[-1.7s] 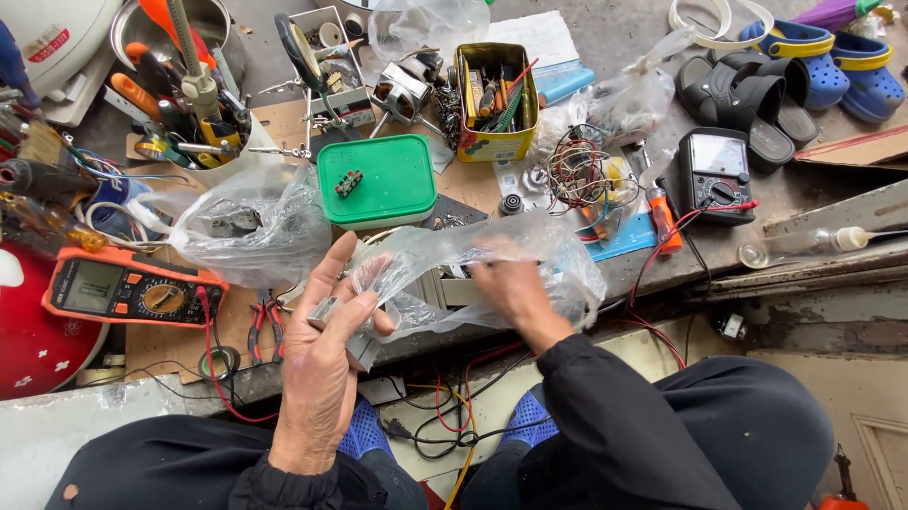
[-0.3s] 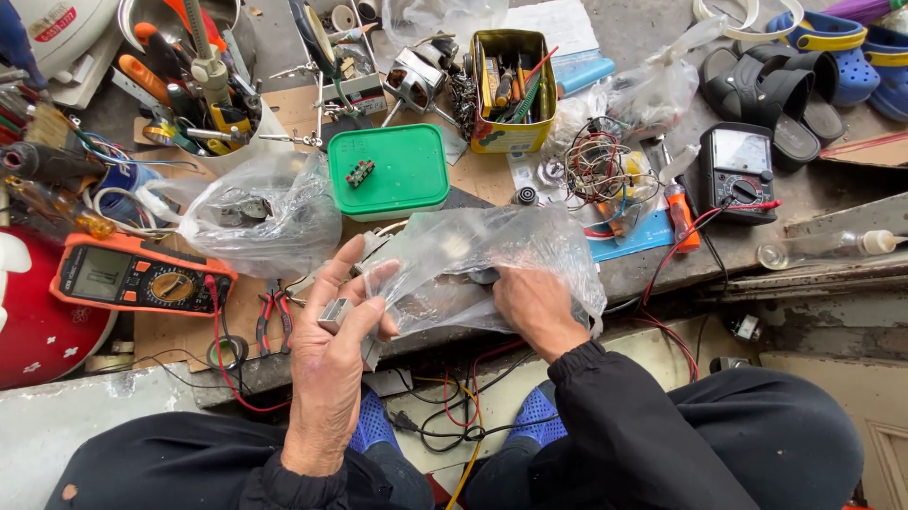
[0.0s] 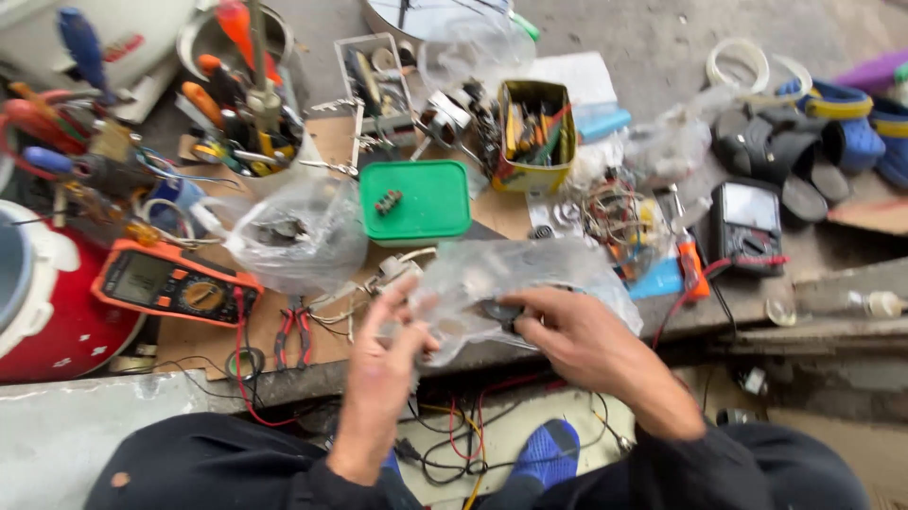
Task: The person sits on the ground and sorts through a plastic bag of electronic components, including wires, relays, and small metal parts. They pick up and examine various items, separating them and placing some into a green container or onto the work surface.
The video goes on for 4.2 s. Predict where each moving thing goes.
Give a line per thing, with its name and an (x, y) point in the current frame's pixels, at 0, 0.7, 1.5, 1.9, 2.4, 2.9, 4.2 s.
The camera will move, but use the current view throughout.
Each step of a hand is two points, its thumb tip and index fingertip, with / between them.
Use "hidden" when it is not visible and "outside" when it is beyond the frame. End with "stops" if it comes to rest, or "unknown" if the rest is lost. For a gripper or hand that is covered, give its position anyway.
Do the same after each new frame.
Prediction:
clear plastic bag of components: (518, 290) (461, 270) (521, 287) stops
small black knob: (499, 312) (428, 216) stops
white rectangular switch housing: (388, 336) (399, 328) (373, 337) (360, 279) (430, 186) hidden hidden
left hand: (422, 335)/(413, 276) (431, 325)/(428, 284) (323, 293)/(368, 265) (323, 226)/(353, 228) (449, 179)/(412, 147) (422, 166)/(412, 143) (421, 203)/(420, 183)
right hand: (527, 317)/(507, 296) (430, 131)/(438, 160) (481, 310)/(460, 308) (609, 171)/(584, 152) (596, 184)/(598, 172) (600, 192)/(601, 180) (513, 293)/(528, 302)

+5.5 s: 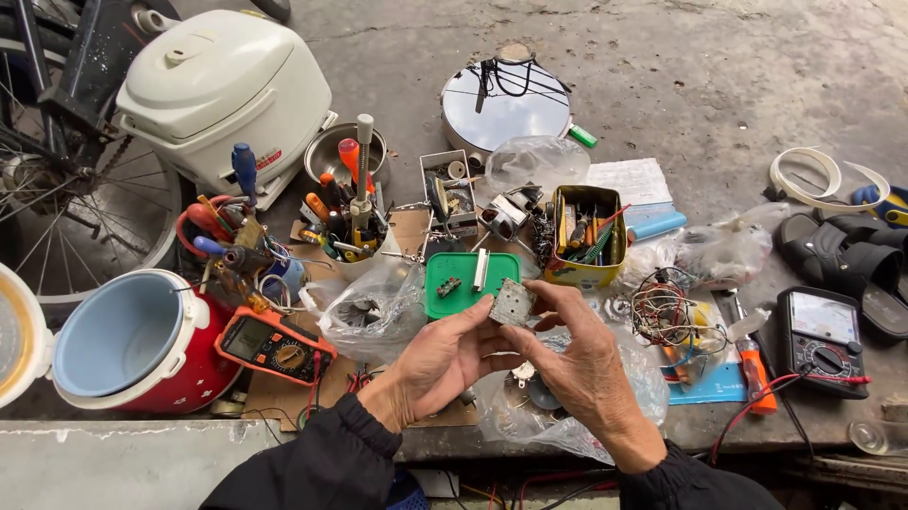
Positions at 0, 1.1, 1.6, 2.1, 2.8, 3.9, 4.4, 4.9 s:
clear plastic bag of components: (567, 390) (567, 390) (567, 390) (567, 390) (567, 390) (557, 392) (552, 381) (533, 382)
square switch block with metal contacts: (512, 303) (498, 309) (503, 313) (510, 312) (453, 305) (500, 281) stops
left hand: (487, 298)/(514, 312) (506, 334)/(485, 278) (506, 340)/(483, 280) (497, 331)/(495, 304) (443, 315)/(439, 302) (490, 397)/(464, 413) (482, 346)/(480, 364) (470, 342)/(477, 354)
right hand: (508, 339)/(522, 284) (531, 311)/(523, 295) (528, 316)/(529, 292) (525, 326)/(525, 297) (576, 301)/(589, 266) (568, 382)/(571, 385) (536, 368)/(552, 376) (575, 374)/(569, 357)

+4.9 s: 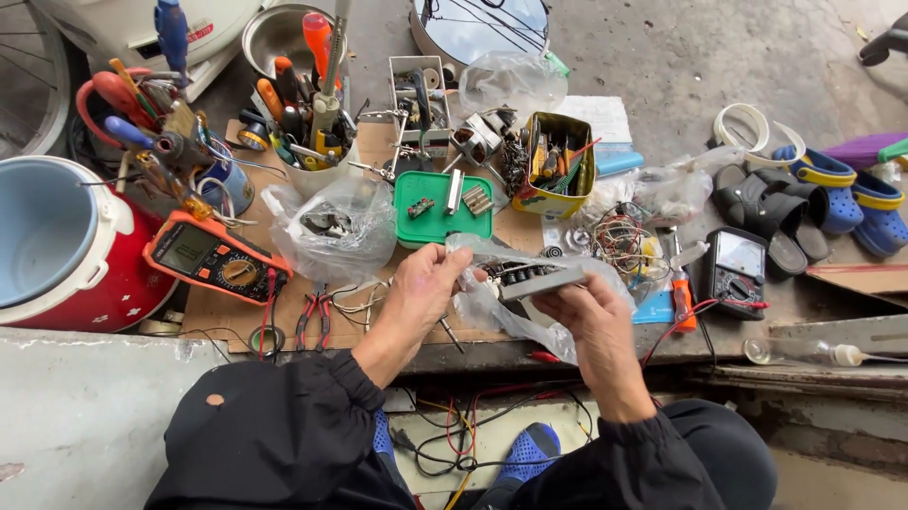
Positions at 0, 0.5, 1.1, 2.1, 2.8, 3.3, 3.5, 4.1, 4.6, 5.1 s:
clear plastic bag of components: (532, 295) (538, 305) (580, 305) (526, 293) (544, 282) (534, 287) (547, 286) (560, 291) stops
long gray push-button switch: (542, 280) (561, 291) (540, 300) (498, 183) (478, 207) stops
left hand: (471, 251)/(472, 267) (480, 273)/(461, 250) (545, 315)/(546, 282) (512, 315)/(527, 291) (498, 314)/(506, 283) (499, 299)/(492, 266) (497, 281)/(482, 249) (499, 284)/(490, 234) (489, 293)/(478, 241) (487, 292)/(475, 247)
right hand: (565, 291)/(559, 276) (589, 283)/(565, 263) (554, 306)/(539, 291) (500, 205)/(502, 210) (575, 211)/(569, 216) (560, 238)/(569, 245) (579, 219)/(579, 234) (563, 308)/(563, 299) (534, 312)/(517, 295) (532, 311)/(529, 322)

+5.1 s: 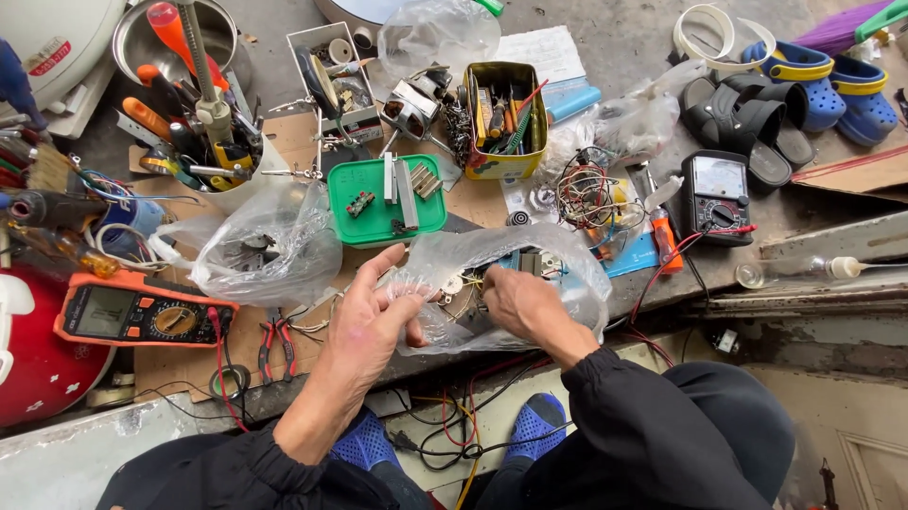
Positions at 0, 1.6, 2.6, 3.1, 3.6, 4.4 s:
clear plastic bag of components: (497, 288) (520, 283) (564, 278) (536, 277) (517, 268) (531, 281)
white round timer with wires: (453, 283) hidden hidden hidden (508, 275) (517, 266)
left hand: (418, 303)/(401, 249) (425, 296)/(413, 234) (491, 353)/(477, 277) (460, 302)/(431, 232) (437, 272)/(413, 213) (497, 295)/(516, 238)
right hand: (493, 291)/(494, 302) (542, 252)/(529, 266) (609, 232)/(594, 228) (552, 244)/(536, 263) (549, 273)/(541, 281) (548, 259)/(533, 266)

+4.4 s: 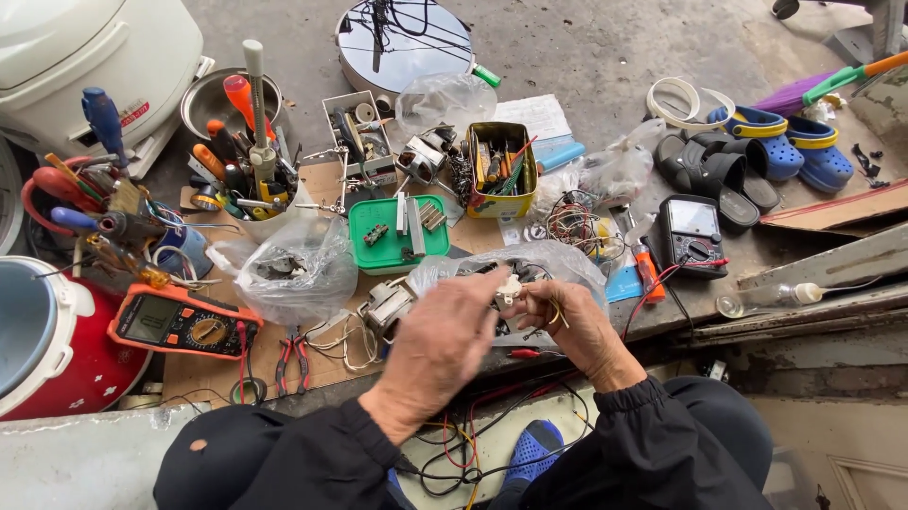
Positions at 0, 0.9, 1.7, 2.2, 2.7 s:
white round timer with wires: (508, 290) (468, 304) (480, 308) stops
left hand: (486, 308)/(499, 258) (459, 300)/(463, 293) (467, 304)/(468, 290) stops
right hand: (536, 285)/(522, 292) (547, 260)/(528, 290) (498, 317)/(486, 307) (514, 309)/(496, 303) (500, 319)/(497, 313)

